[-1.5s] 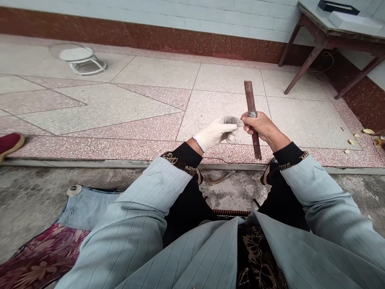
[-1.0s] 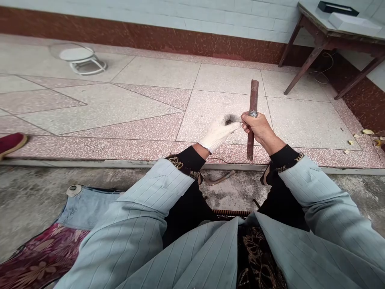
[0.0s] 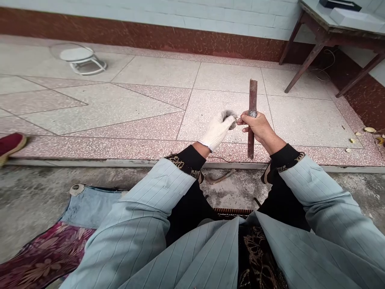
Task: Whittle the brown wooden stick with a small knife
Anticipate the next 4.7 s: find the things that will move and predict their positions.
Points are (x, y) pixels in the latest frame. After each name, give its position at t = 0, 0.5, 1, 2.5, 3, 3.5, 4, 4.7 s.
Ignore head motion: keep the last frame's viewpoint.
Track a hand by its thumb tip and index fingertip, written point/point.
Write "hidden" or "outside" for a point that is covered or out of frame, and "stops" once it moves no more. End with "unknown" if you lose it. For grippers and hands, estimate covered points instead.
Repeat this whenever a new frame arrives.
left hand: (235, 118)/(235, 116) (236, 119)/(236, 118) (239, 121)/(239, 117) (233, 109)/(233, 114) (233, 110)/(232, 115) (234, 110)/(233, 115) (237, 114)/(236, 120) (236, 119)/(238, 121)

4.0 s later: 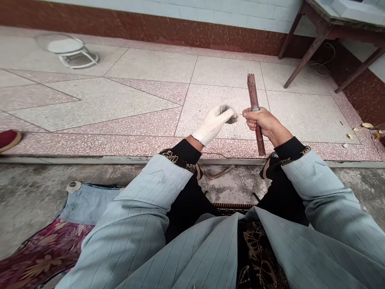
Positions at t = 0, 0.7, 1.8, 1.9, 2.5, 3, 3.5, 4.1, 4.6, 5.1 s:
left hand: (236, 109)/(234, 115) (235, 114)/(236, 116) (236, 118)/(241, 118) (237, 119)/(242, 116) (240, 119)/(241, 121) (235, 118)/(237, 121) (235, 116)/(236, 118) (236, 119)/(235, 124) (237, 126)/(236, 127) (237, 118)/(237, 123)
right hand: (242, 116)/(246, 115) (240, 116)/(245, 118) (241, 113)/(244, 113) (240, 114)/(243, 113) (240, 113)/(241, 113) (238, 115)/(239, 115) (236, 113)/(238, 115) (235, 119)/(236, 118) (237, 115)/(240, 116) (239, 116)/(238, 116)

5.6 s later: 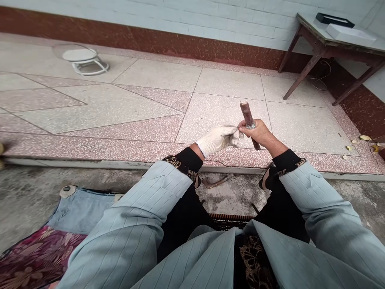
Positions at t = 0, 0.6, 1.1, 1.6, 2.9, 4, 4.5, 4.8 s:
left hand: (237, 129)/(236, 137) (243, 139)/(241, 134) (237, 126)/(240, 129) (237, 130)/(237, 128) (237, 130)/(240, 126) (236, 131)/(235, 134) (229, 121)/(230, 122) (229, 123)/(229, 124)

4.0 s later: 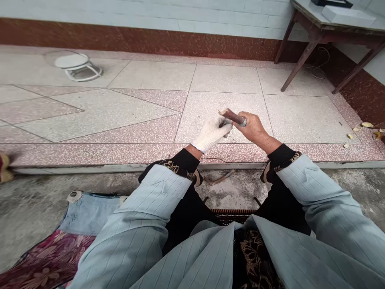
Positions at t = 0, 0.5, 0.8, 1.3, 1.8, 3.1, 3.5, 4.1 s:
brown wooden stick wrapped with wire: (239, 120) (247, 121) (244, 123) (250, 122) (264, 109) (286, 157) (269, 184) (257, 177)
left hand: (231, 127)/(230, 130) (223, 117)/(224, 118) (224, 119)/(224, 120) (226, 117)/(228, 120) (234, 127)/(238, 129) (222, 176)/(222, 175) (248, 156)/(253, 157) (238, 167)/(239, 169)
right hand: (233, 123)/(237, 125) (235, 124)/(237, 125) (232, 126)/(235, 127) (236, 123)/(239, 123) (251, 109)/(253, 110) (279, 157)/(277, 154) (260, 190)/(264, 189) (257, 182)/(263, 183)

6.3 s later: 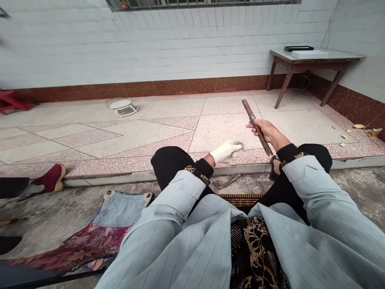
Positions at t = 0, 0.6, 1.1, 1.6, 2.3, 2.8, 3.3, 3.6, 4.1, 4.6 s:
brown wooden stick wrapped with wire: (256, 126) (251, 122) (249, 128) (248, 131) (250, 129) (246, 137) (257, 123) (256, 140) (250, 137) (252, 129)
left hand: (244, 146)/(246, 151) (240, 137)/(243, 138) (243, 146)/(244, 149) (239, 144)/(240, 147) (239, 141)/(241, 144) (237, 131)/(237, 133) (240, 141)/(242, 146) (245, 151)/(243, 153) (244, 143)/(248, 147) (245, 144)/(246, 148)
right hand: (253, 119)/(250, 123) (248, 118)/(246, 121) (243, 124)/(244, 127) (245, 132)/(247, 131) (249, 129)/(250, 134) (246, 137)/(247, 143) (254, 120)/(252, 124) (249, 144)/(253, 145) (250, 139)/(252, 143) (250, 131)/(248, 131)

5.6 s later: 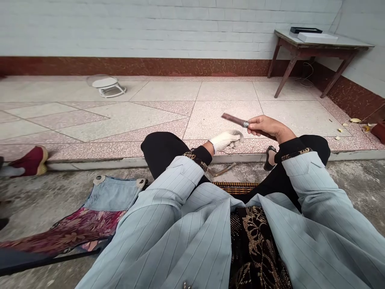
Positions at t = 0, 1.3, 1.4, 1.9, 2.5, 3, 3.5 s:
brown wooden stick wrapped with wire: (249, 126) (255, 110) (257, 105) (260, 108) (257, 137) (253, 121) (250, 149)
left hand: (242, 137)/(244, 142) (243, 131)/(243, 137) (243, 135)/(244, 136) (242, 135)/(243, 139) (236, 133)/(236, 135) (243, 141)/(242, 143) (241, 143)/(241, 144)
right hand: (247, 127)/(248, 131) (252, 108)/(251, 111) (256, 103)/(253, 106) (258, 110)/(255, 109) (258, 142)/(254, 145) (251, 124)/(251, 126) (253, 152)/(257, 153)

